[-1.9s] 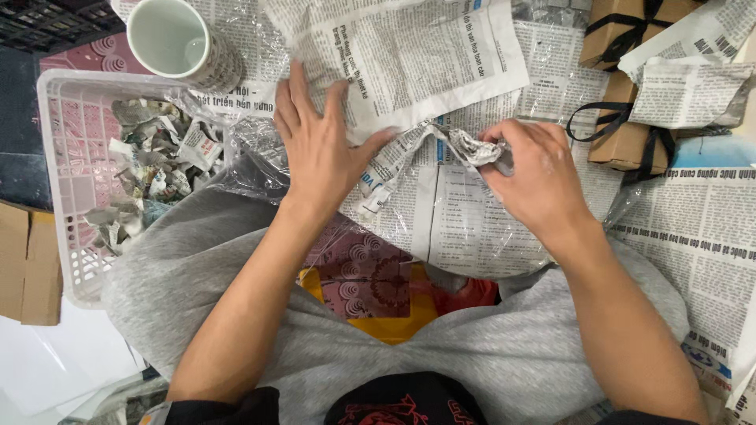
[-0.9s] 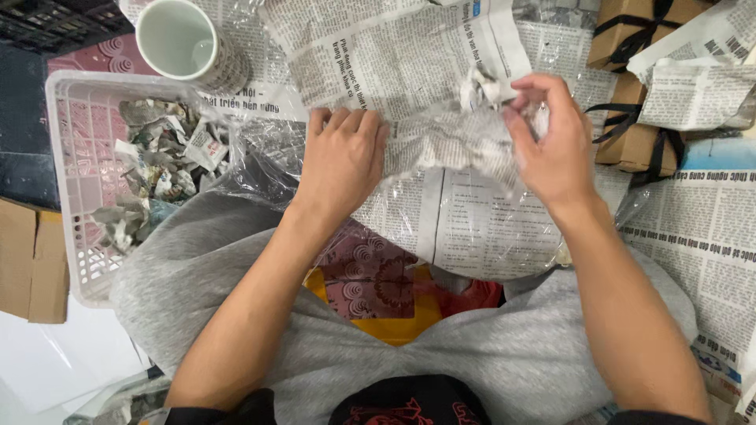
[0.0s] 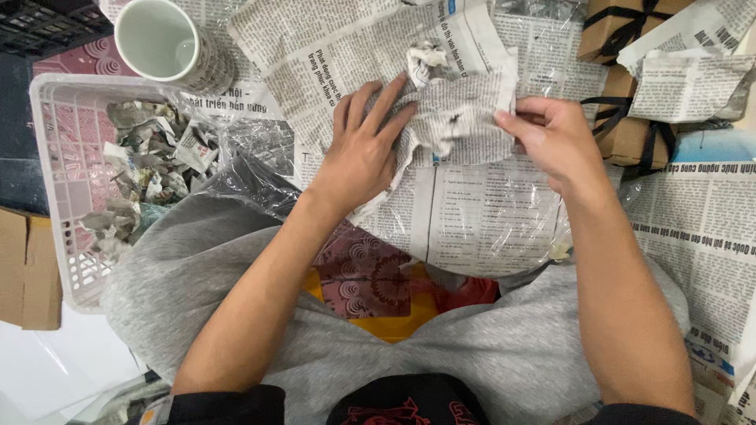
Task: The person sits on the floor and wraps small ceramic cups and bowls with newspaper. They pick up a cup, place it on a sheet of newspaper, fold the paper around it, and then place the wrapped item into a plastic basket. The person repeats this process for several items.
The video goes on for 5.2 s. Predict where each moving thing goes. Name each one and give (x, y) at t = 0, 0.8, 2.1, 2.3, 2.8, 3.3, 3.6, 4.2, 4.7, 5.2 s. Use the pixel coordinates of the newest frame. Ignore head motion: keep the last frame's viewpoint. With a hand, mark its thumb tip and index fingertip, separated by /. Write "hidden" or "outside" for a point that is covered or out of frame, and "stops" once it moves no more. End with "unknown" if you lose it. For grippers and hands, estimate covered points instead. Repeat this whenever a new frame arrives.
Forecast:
creased torn newspaper strip: (455, 118) (455, 111) (410, 156) stops
newspaper piece with blue headline: (502, 136) (502, 135) (472, 187) (398, 318) (374, 175) (509, 68) (520, 84) (492, 87) (438, 157) (467, 153)
left hand: (385, 148)/(408, 108) (418, 148)/(411, 87) (397, 143)/(399, 126) (399, 148)/(405, 135) (364, 124)/(393, 134) (350, 89)/(402, 138) (376, 102)/(399, 134) (381, 106)/(400, 132) (368, 94)/(398, 124) (402, 132)/(370, 179)
right hand: (501, 119)/(502, 109) (511, 148)/(527, 123) (499, 191)/(480, 191) (456, 306)/(424, 298) (460, 183)/(438, 167) (501, 162)/(512, 149) (521, 150)/(565, 107) (519, 121)/(485, 118) (451, 215)/(434, 195) (437, 214)/(449, 186)

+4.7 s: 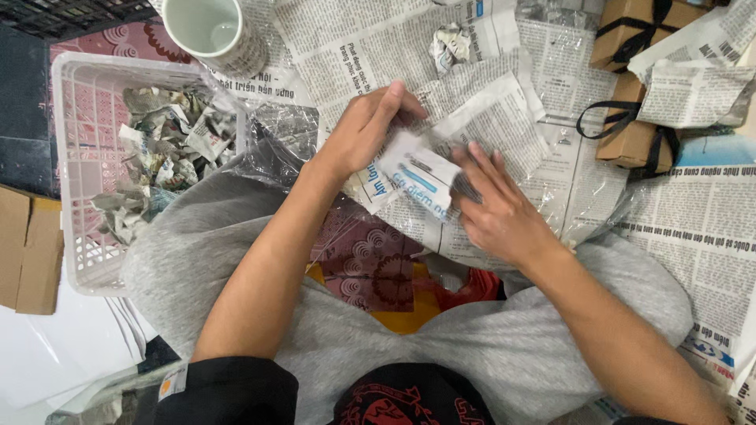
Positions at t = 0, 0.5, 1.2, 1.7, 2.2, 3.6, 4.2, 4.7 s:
newspaper piece with blue headline: (455, 153) (482, 152) (469, 175) (457, 187) (457, 187) (457, 183) (445, 185) (451, 173)
left hand: (397, 87)/(419, 119) (425, 126)/(389, 171) (405, 203)/(432, 154) (389, 200)/(435, 155) (393, 194)/(435, 154) (370, 215)/(403, 178) (356, 200)/(385, 188) (386, 174)/(397, 156)
right hand: (465, 211)/(449, 190) (450, 210)/(462, 184) (440, 200)/(444, 161) unknown

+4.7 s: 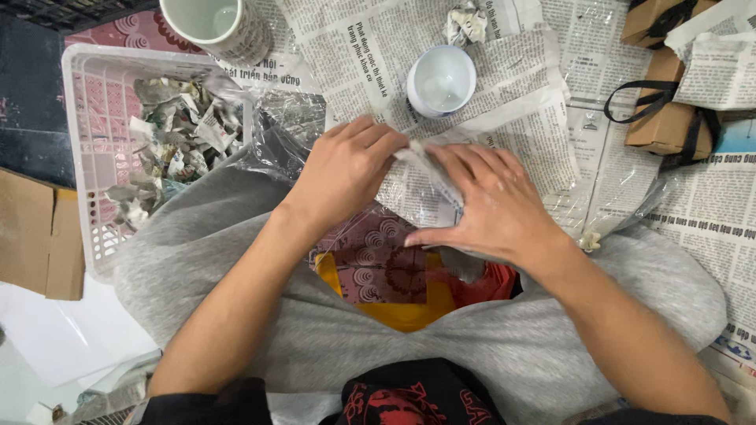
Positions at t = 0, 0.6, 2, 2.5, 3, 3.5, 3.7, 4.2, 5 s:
large newspaper sheet: (396, 61) (396, 61) (447, 48) (445, 50) (445, 44) (450, 49) (443, 51) (446, 57) (450, 60)
newspaper piece with blue headline: (461, 159) (473, 115) (507, 107) (530, 103) (542, 105) (513, 111) (514, 109) (479, 111) (471, 117)
small white ceramic cup: (441, 81) (441, 81) (457, 88) (446, 81) (453, 83) (452, 87) (441, 81) (440, 97) (450, 104)
left hand: (391, 162)/(403, 143) (380, 106)/(331, 74) (432, 126)/(433, 101) (442, 125)/(451, 75) (433, 121)/(442, 101) (435, 128)/(439, 111) (432, 120)/(429, 103) (425, 131)/(426, 115) (450, 163)/(460, 100)
right hand: (412, 237)/(438, 148) (462, 123)/(475, 127) (446, 92)/(460, 115) (469, 101)/(465, 93) (464, 124)/(460, 90) (505, 110)/(538, 72) (514, 98)/(523, 84) (489, 93)/(479, 84) (471, 96)/(495, 82)

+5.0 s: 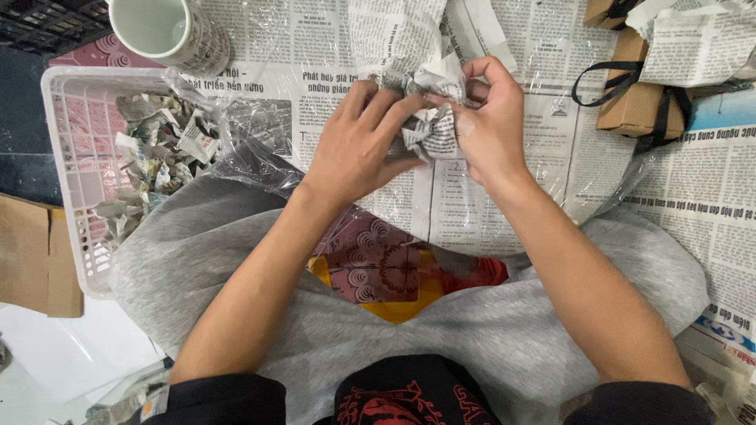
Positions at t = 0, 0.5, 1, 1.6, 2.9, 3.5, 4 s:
large newspaper sheet: (411, 57) (416, 58) (418, 61) (410, 73) (502, 159) (466, 160) (462, 143)
small white ceramic cup: (413, 100) (405, 101) (401, 98) (401, 120) (486, 170) (465, 163) (462, 145)
left hand: (418, 160)/(418, 96) (395, 114)/(391, 104) (395, 109)/(369, 50) (372, 64)/(391, 81) (446, 94)/(497, 103) (466, 107)/(486, 122) (464, 122)/(462, 105)
right hand: (434, 91)/(456, 75) (411, 146)/(413, 103) (412, 144)/(412, 105) (414, 162)/(409, 120) (508, 149)/(513, 114) (470, 187)/(468, 145) (440, 185)/(467, 148)

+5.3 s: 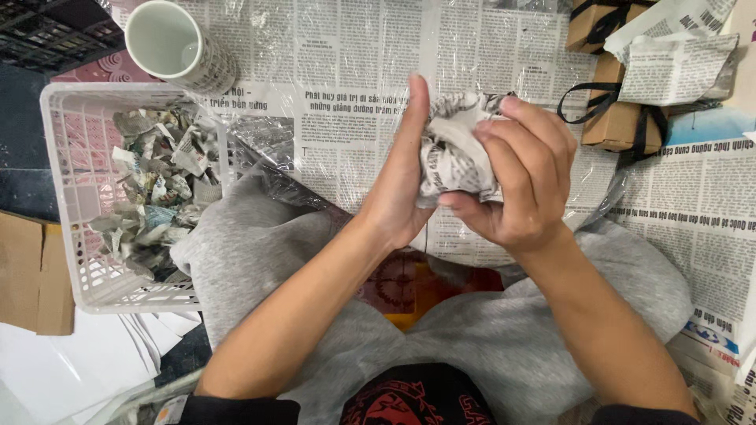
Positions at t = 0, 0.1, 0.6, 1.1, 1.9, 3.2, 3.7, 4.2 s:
large newspaper sheet: (463, 148) (465, 148) (478, 157) (470, 156) (492, 184) (500, 189) (488, 174) (476, 160)
small white ceramic cup: (463, 148) (465, 148) (478, 157) (470, 156) (492, 184) (500, 189) (488, 174) (476, 160)
left hand: (411, 94)/(474, 119) (406, 96)/(466, 110) (413, 93)/(484, 112) (475, 133)/(452, 143) (471, 138)/(464, 172) (518, 210)/(482, 198) (515, 243)/(468, 79) (480, 218)/(485, 69)
right hand: (433, 200)/(479, 134) (421, 204)/(472, 145) (457, 150)/(485, 167) (540, 92)/(491, 117) (533, 115)/(509, 166) (548, 112)/(451, 146) (496, 172)/(475, 135) (476, 155)/(491, 96)

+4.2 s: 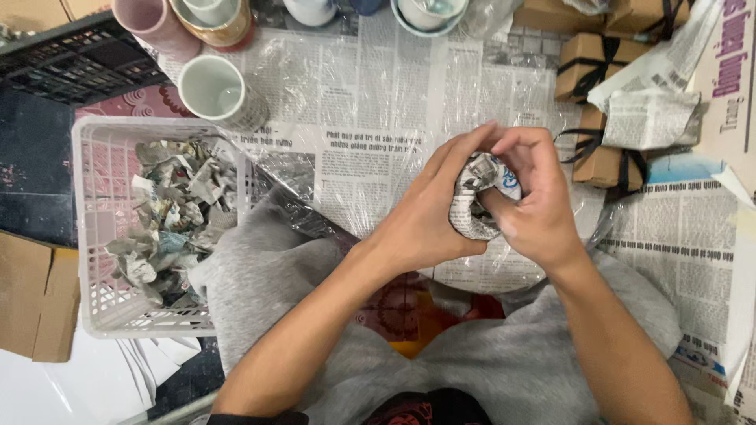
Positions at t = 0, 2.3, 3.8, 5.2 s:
white cup with blue pattern: (311, 11) (311, 11) outside (278, 12)
stacked bowls with clear spoons: (429, 13) (429, 13) outside (320, 103)
left hand: (489, 245)/(493, 121) (455, 174)/(438, 123) outside/(291, 1) (289, 97)/(277, 95)

